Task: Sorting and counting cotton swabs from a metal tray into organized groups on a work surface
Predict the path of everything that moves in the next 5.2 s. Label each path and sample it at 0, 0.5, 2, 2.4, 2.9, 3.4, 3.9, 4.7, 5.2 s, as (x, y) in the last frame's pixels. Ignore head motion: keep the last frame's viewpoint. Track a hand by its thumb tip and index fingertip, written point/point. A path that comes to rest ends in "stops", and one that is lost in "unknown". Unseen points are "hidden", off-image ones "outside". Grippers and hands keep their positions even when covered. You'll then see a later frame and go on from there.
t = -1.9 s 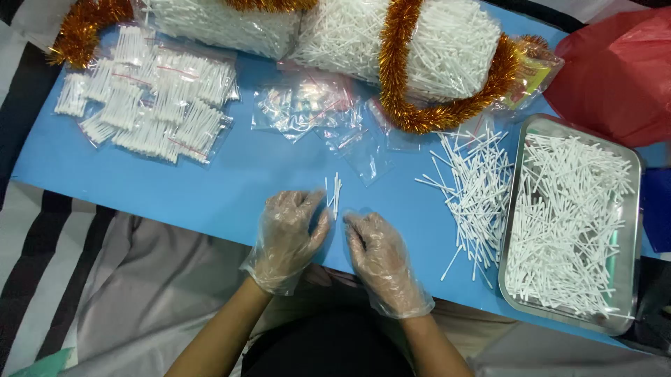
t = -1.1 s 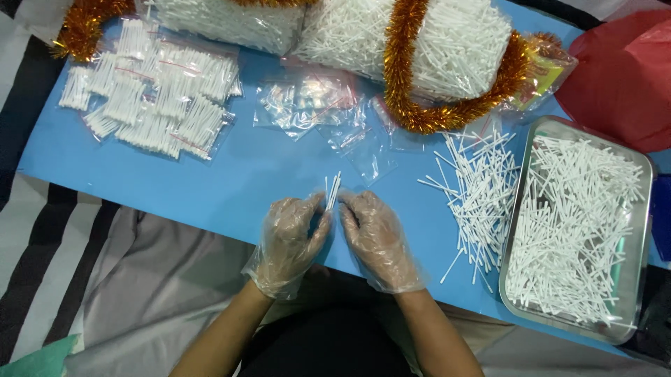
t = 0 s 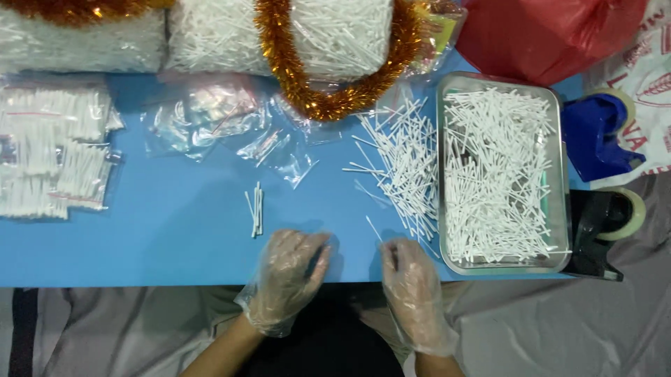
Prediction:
left hand: (328, 247)/(327, 237) (247, 229)/(229, 221) (262, 229)/(246, 228) (248, 230)/(239, 235) (258, 243)/(255, 232) (244, 227)/(243, 211) (267, 239)/(250, 214) (261, 234)/(247, 214) (258, 244)/(247, 228)
right hand: (384, 248)/(387, 252) (321, 238)/(320, 230) (263, 201)/(270, 199) (256, 206)/(259, 205) (261, 216)/(261, 208) (259, 220)/(256, 207) (269, 233)/(264, 218) (263, 239)/(257, 222) (299, 241)/(294, 216)

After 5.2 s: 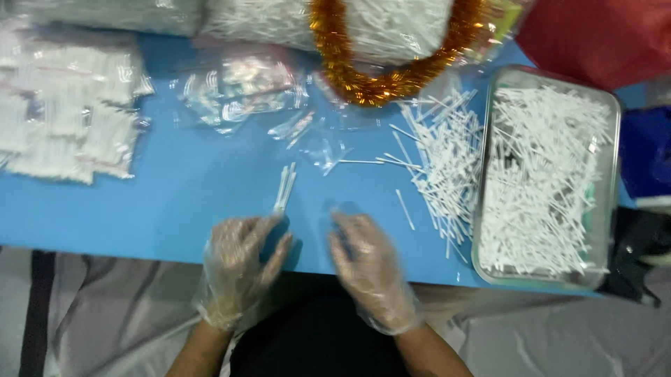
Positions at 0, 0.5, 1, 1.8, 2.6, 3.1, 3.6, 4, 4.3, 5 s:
small bundle of white cotton swabs: hidden hidden hidden (383, 224) (379, 210) (377, 223) (381, 231) (373, 251) (377, 262) (368, 249)
left hand: (289, 234)/(279, 216) (374, 248)/(373, 235) (373, 250)/(375, 236) (391, 226)/(387, 224) (353, 212)/(353, 208) (354, 222)/(351, 219) (357, 241)/(356, 232) (365, 257)/(362, 240) (367, 274)/(361, 237) (347, 256)/(345, 251)
right hand: (331, 236)/(329, 209) (402, 209)/(415, 189) (426, 168)/(414, 169) (386, 226)/(382, 231) (400, 228)/(390, 235) (388, 233)/(385, 242) (409, 238)/(405, 245) (383, 258)/(379, 258) (389, 269)/(383, 268) (407, 255)/(406, 255)

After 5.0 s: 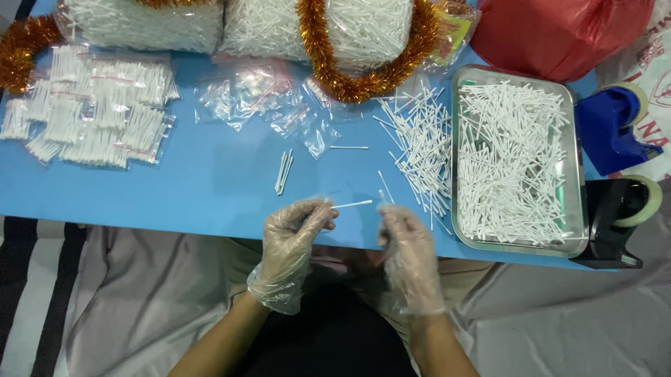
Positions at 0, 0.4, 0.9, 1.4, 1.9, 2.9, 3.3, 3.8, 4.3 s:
small bundle of white cotton swabs: (351, 205) (363, 210) (363, 207) (348, 196) (353, 178) (352, 183) (349, 184) (342, 178) (334, 173)
left hand: (332, 207)/(331, 205) (349, 218)/(352, 218) (343, 220)/(348, 210) (337, 199)/(341, 203) (357, 180)/(360, 184) (356, 180)/(355, 194) (357, 180)/(355, 193) (349, 178)/(352, 186) (337, 171)/(338, 184)
right hand: (386, 212)/(385, 212) (354, 220)/(356, 228) (354, 214)/(353, 219) (362, 193)/(357, 176) (362, 193)/(361, 196) (392, 193)/(398, 195) (377, 196)/(381, 206) (344, 190)/(349, 192) (366, 159)/(371, 164)

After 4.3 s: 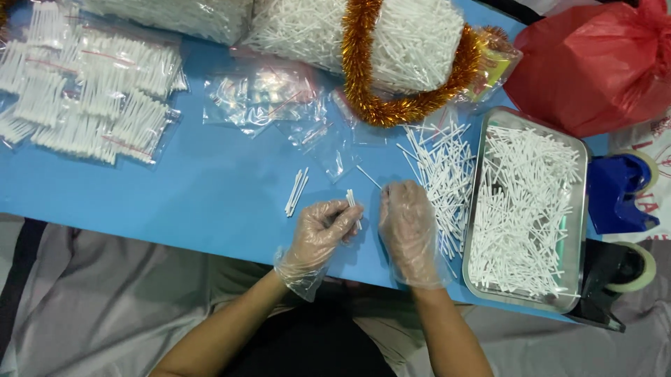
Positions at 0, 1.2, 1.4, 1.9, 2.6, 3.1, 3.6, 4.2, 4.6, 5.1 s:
small bundle of white cotton swabs: (354, 209) (363, 229) (364, 231) (363, 224) (387, 232) (380, 237) (361, 223) (364, 232) (357, 222) (345, 214)
single white cotton swab: hidden hidden hidden hidden (397, 229) (393, 233) (371, 238) hidden hidden hidden
left hand: (359, 208)/(357, 221) (371, 232)/(364, 239) (373, 231)/(363, 241) (370, 225)/(366, 231) (404, 232)/(399, 242) (391, 241)/(389, 248) (375, 232)/(376, 232) (372, 247)/(373, 242) (361, 235)/(365, 226) (344, 224)/(349, 217)
right hand: (385, 193)/(389, 199) (362, 247)/(361, 250) (425, 233)/(429, 230) (425, 205)/(427, 208) (406, 220)/(399, 224) (400, 225)/(399, 216) (376, 248)/(374, 259) (366, 259)/(362, 272) (353, 246)/(351, 263) (339, 238)/(338, 254)

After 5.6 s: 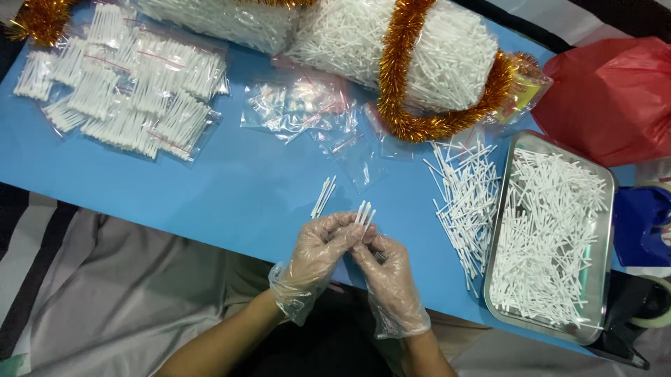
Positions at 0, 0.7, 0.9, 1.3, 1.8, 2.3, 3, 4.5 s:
small bundle of white cotton swabs: (363, 220) (357, 211) (348, 204) (338, 208) (335, 202) stops
left hand: (360, 229)/(365, 221) (311, 205)/(307, 183) (312, 205)/(308, 195) (316, 212)/(312, 194) (327, 227)/(311, 197) (397, 247)/(395, 229) (487, 220)/(458, 216) (433, 228)/(420, 231)
right hand: (353, 240)/(343, 245) (343, 229)/(346, 245) (343, 216)/(344, 229) (350, 231)/(346, 238) (340, 230)/(338, 225) (416, 255)/(418, 245) (450, 268)/(452, 258) (464, 229)/(464, 218)

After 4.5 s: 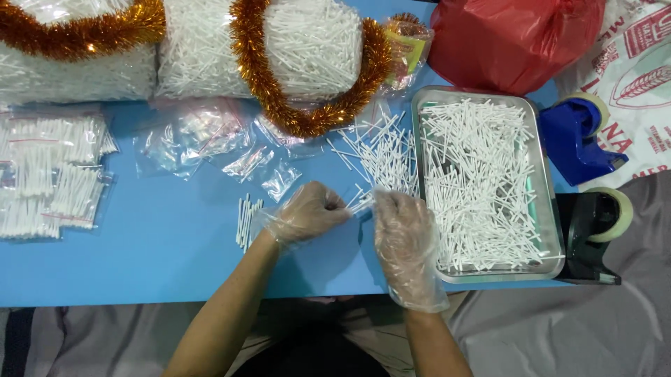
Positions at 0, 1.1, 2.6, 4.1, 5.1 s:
left hand: (354, 215)/(346, 221) (358, 213)/(351, 222) (353, 198)/(356, 207) (355, 212)/(359, 221) (361, 201)/(365, 209)
right hand: (383, 206)/(378, 196) (359, 204)/(357, 212) (357, 198)/(359, 204) (358, 191)/(365, 197) (363, 214)/(368, 215)

